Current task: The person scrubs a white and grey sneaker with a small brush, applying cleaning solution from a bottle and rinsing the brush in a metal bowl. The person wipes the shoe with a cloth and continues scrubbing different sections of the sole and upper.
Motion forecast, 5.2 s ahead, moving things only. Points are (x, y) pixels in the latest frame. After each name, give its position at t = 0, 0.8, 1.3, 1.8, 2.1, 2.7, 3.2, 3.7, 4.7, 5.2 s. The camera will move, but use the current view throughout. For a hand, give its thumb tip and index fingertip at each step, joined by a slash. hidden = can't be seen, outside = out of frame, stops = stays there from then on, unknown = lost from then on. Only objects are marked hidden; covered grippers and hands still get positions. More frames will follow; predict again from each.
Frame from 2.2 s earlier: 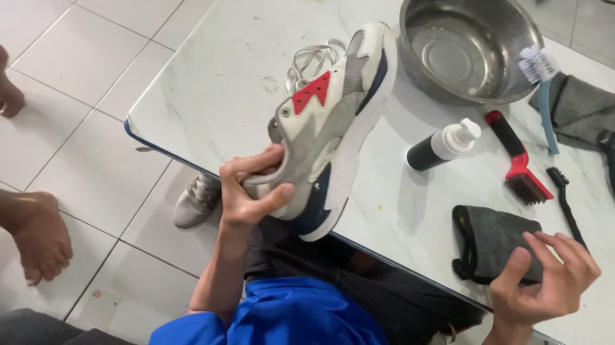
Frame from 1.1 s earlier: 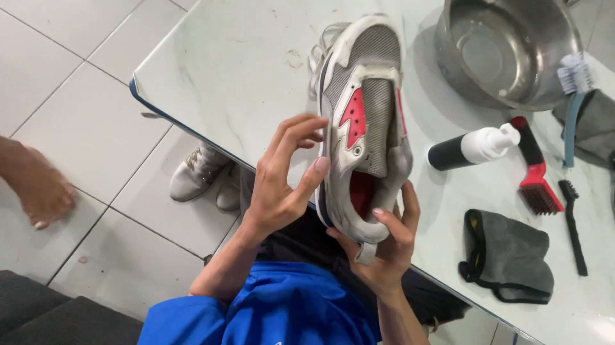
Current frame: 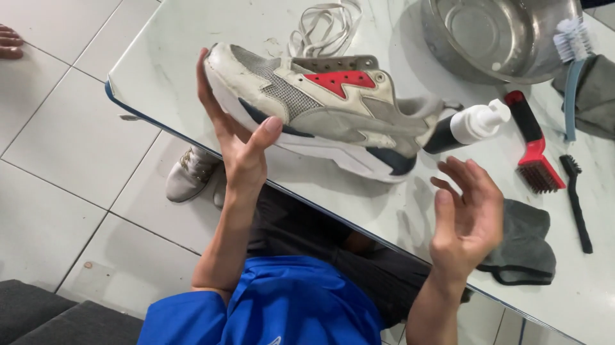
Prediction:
white and grey sneaker with red panel: (322, 110) (323, 74) (341, 75) (346, 74) (354, 74) (365, 72) (364, 80) (361, 81) stops
black and white foam pump bottle: (463, 127) (471, 132) (366, 152) (385, 146) (376, 140) (533, 117) (525, 127) stops
small thin black brush: (578, 203) (578, 203) (578, 203) (578, 203) (578, 203) (578, 203) (578, 203) (578, 203) (578, 205) outside
left hand: (277, 121)/(200, 52) (270, 114)/(213, 104) (275, 111)/(230, 105) (278, 109)/(234, 108) (283, 106)/(235, 92) (288, 109)/(282, 79) (293, 119)/(288, 87) (284, 124)/(283, 96) (294, 126)/(287, 98) (291, 120)/(282, 94)
right hand: (443, 188)/(467, 164) (443, 126)/(511, 96) (347, 161)/(354, 120) (366, 152)/(375, 110) (359, 145)/(362, 110) (493, 109)/(555, 79) outside outside (555, 185)/(562, 190) outside

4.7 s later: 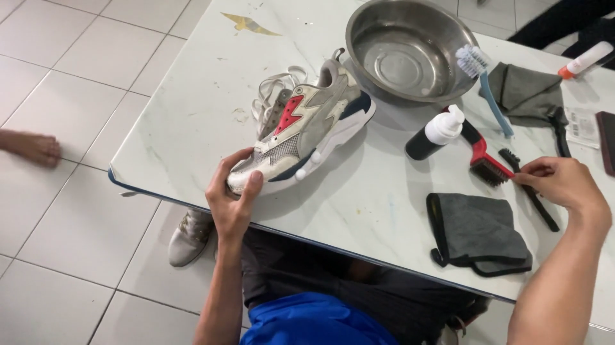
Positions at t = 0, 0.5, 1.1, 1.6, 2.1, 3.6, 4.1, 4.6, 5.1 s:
small thin black brush: (529, 191) (550, 157) (544, 167) (376, 173) (349, 164) (369, 143) (362, 152) (368, 152) (334, 179)
left hand: (258, 172)/(252, 152) (254, 167)/(248, 149) (262, 173)/(255, 153) (269, 179)/(260, 159) (272, 180)/(263, 162) (268, 177)/(267, 165) stops
right hand: (510, 178)/(519, 181) (554, 157)/(540, 153) (570, 151)/(547, 168) (390, 173)/(373, 171) (361, 164)/(342, 167) (373, 145)/(355, 149) (371, 151)/(352, 150) (381, 149)/(366, 144) (345, 173)/(334, 172)

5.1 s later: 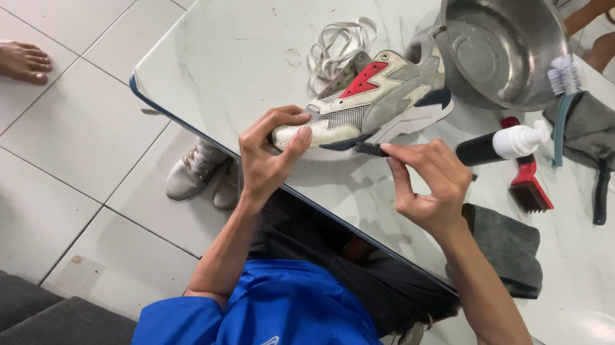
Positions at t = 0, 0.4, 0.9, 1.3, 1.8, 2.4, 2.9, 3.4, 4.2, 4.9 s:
white and grey sneaker with red panel: (370, 103) (373, 107) (374, 109) (391, 102) (385, 105) (392, 106) stops
small thin black brush: (399, 156) (395, 150) (411, 176) (403, 174) (429, 164) (400, 176) (473, 153) (424, 163) (438, 164) (429, 171)
left hand: (312, 129)/(309, 119) (296, 127)/(314, 126) (275, 132)/(309, 129) (344, 177)/(333, 133) (331, 166)/(327, 133) (326, 164)/(333, 140) (329, 170)/(331, 141) (329, 167)/(328, 142) stops
right hand: (392, 150)/(382, 147) (383, 149)/(374, 155) (379, 172)/(358, 167) (380, 173)/(351, 162) (409, 155)/(397, 157) (364, 175)/(344, 173) (453, 144)/(439, 143) (403, 163)/(390, 166) (411, 159)/(399, 163) (401, 167)/(385, 167)

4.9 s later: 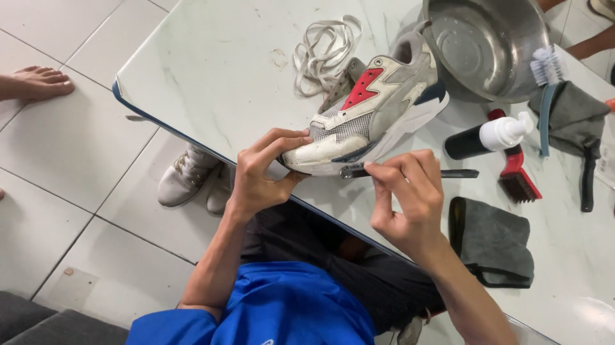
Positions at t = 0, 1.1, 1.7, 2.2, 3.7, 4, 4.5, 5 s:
small thin black brush: (409, 172) (398, 168) (430, 163) (422, 162) (445, 150) (453, 139) (400, 160) (403, 157)
right hand: (383, 169)/(366, 170) (390, 167)/(376, 169) (403, 159)/(387, 159) (395, 161)/(377, 164) (417, 146)/(405, 144) (423, 141)/(405, 140) (394, 163)/(377, 162) (377, 164)/(358, 165)

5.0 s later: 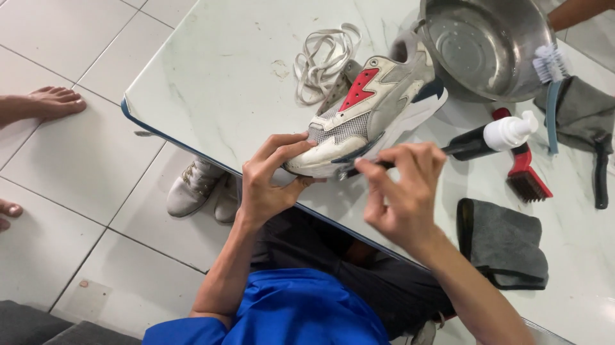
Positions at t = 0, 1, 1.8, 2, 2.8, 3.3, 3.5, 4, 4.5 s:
white and grey sneaker with red panel: (372, 109) (364, 103) (360, 101) (362, 98) (375, 121) (372, 114) (370, 110) (374, 117) (372, 116)
small thin black brush: (404, 160) (396, 176) (437, 154) (402, 165) (449, 143) (413, 159) (435, 147) (414, 155) (461, 143)
right hand: (377, 168)/(358, 168) (357, 177)/(337, 177) (412, 153)/(387, 151) (369, 170)/(347, 169) (424, 139)/(409, 131) (388, 164)/(376, 155) (408, 146)/(395, 140) (381, 163)/(363, 160) (429, 137)/(417, 133)

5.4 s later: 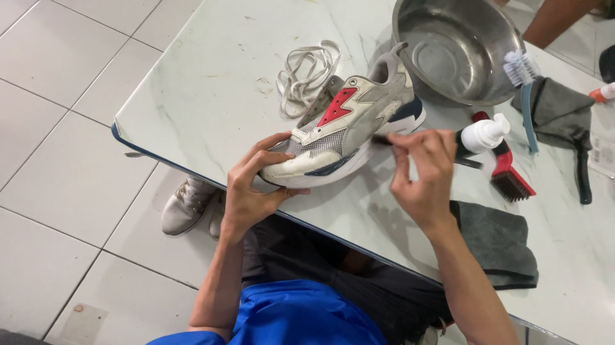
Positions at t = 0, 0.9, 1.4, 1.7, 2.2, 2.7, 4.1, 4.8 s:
small thin black brush: (427, 151) (372, 188) (374, 195) (372, 201) (367, 201) (385, 199) (377, 182) (413, 166)
left hand: (309, 187)/(292, 156) (320, 192)/(309, 167) (319, 192)/(309, 166) (318, 191)/(308, 166) (320, 189)/(306, 164) (322, 189)/(308, 167) (314, 182)/(297, 162) (314, 182)/(295, 163)
right hand: (400, 143)/(389, 140) (346, 190)/(324, 187) (351, 190)/(334, 184) (339, 194)/(324, 189) (336, 191)/(318, 191) (352, 184)/(340, 182) (352, 191)/(332, 178) (387, 163)/(371, 158)

